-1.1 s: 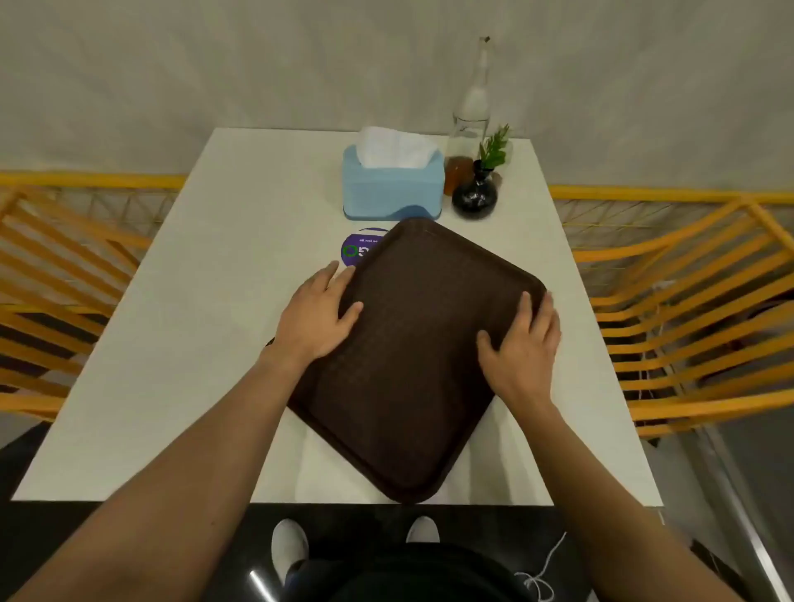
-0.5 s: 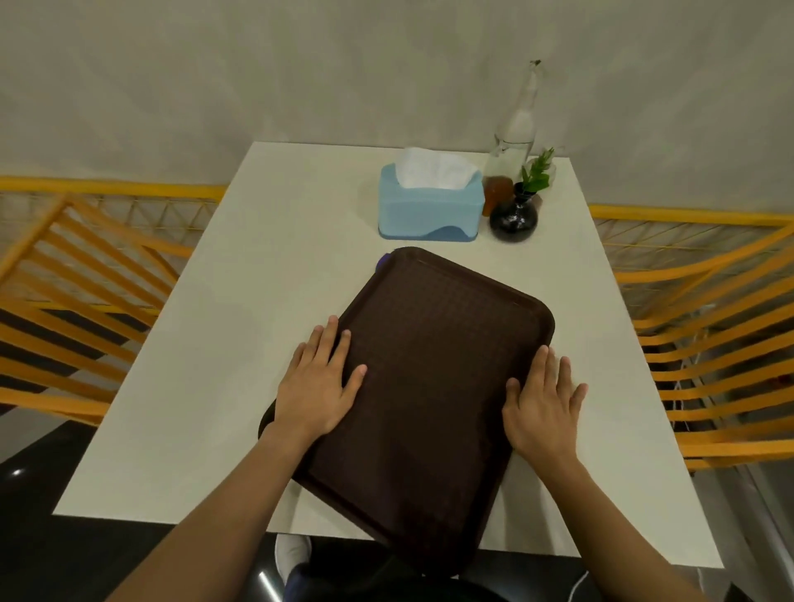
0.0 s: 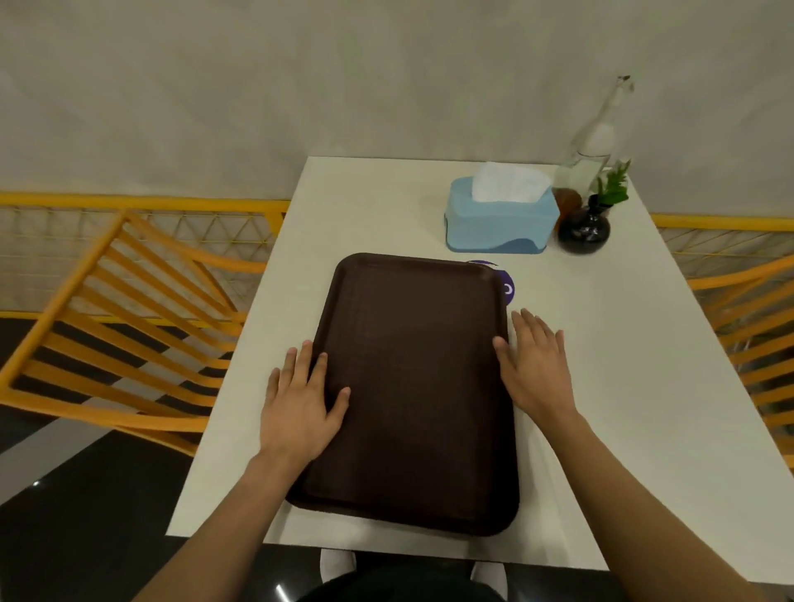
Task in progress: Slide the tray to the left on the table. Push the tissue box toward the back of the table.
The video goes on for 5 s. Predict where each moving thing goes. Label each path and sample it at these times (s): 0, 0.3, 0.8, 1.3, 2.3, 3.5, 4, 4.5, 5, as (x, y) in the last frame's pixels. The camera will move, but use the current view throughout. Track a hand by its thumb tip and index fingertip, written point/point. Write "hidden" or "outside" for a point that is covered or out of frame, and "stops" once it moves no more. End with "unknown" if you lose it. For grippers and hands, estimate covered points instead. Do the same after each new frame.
dark brown tray: (411, 379) (381, 374) (326, 347) (326, 354) (333, 347) (357, 309) stops
light blue tissue box: (501, 215) (501, 215) (501, 215) (501, 215) (501, 215) (501, 215) (502, 213) (470, 198) (418, 174)
left hand: (346, 385)/(322, 350) (330, 374)/(301, 328) (286, 353)/(255, 313) (285, 361)/(252, 319) (295, 353)/(263, 313) (476, 237)/(442, 195) (499, 234)/(468, 194) (460, 218)/(433, 181) (406, 189)/(378, 152)
right hand: (500, 337)/(517, 315) (470, 377)/(497, 348) (410, 350)/(442, 318) (404, 358)/(441, 321) (410, 351)/(448, 317) (528, 238)/(555, 203) (528, 239)/(553, 202) (496, 222)/(525, 187) (445, 196)/(473, 164)

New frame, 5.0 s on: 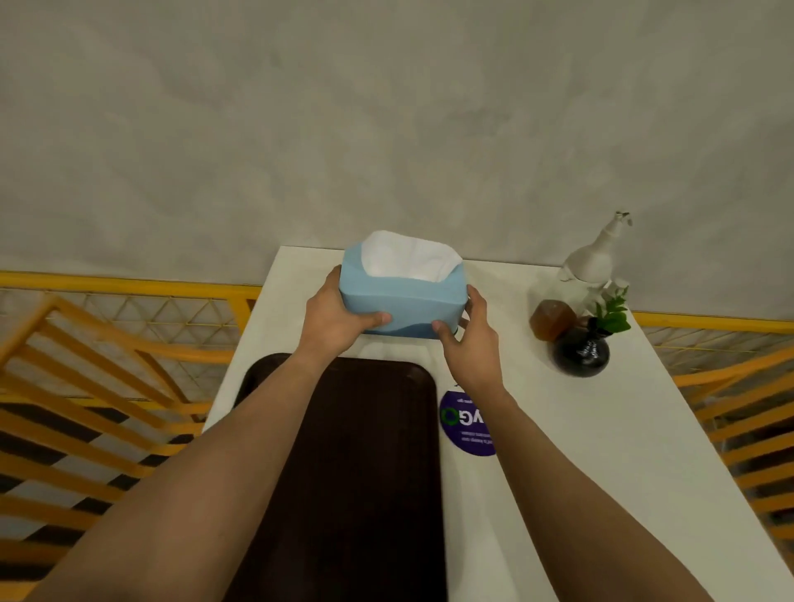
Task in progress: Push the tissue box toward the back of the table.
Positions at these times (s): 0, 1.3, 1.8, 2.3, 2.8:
light blue tissue box: (403, 290) (315, 266) (318, 250) stops
left hand: (391, 314)/(358, 268) (297, 280)/(274, 245) (302, 264)/(278, 236) (297, 276)/(273, 241) (293, 276)/(269, 250)
right hand: (434, 319)/(464, 285) (333, 280)/(359, 259) (331, 267)/(357, 245) (332, 270)/(359, 247) (337, 274)/(357, 255)

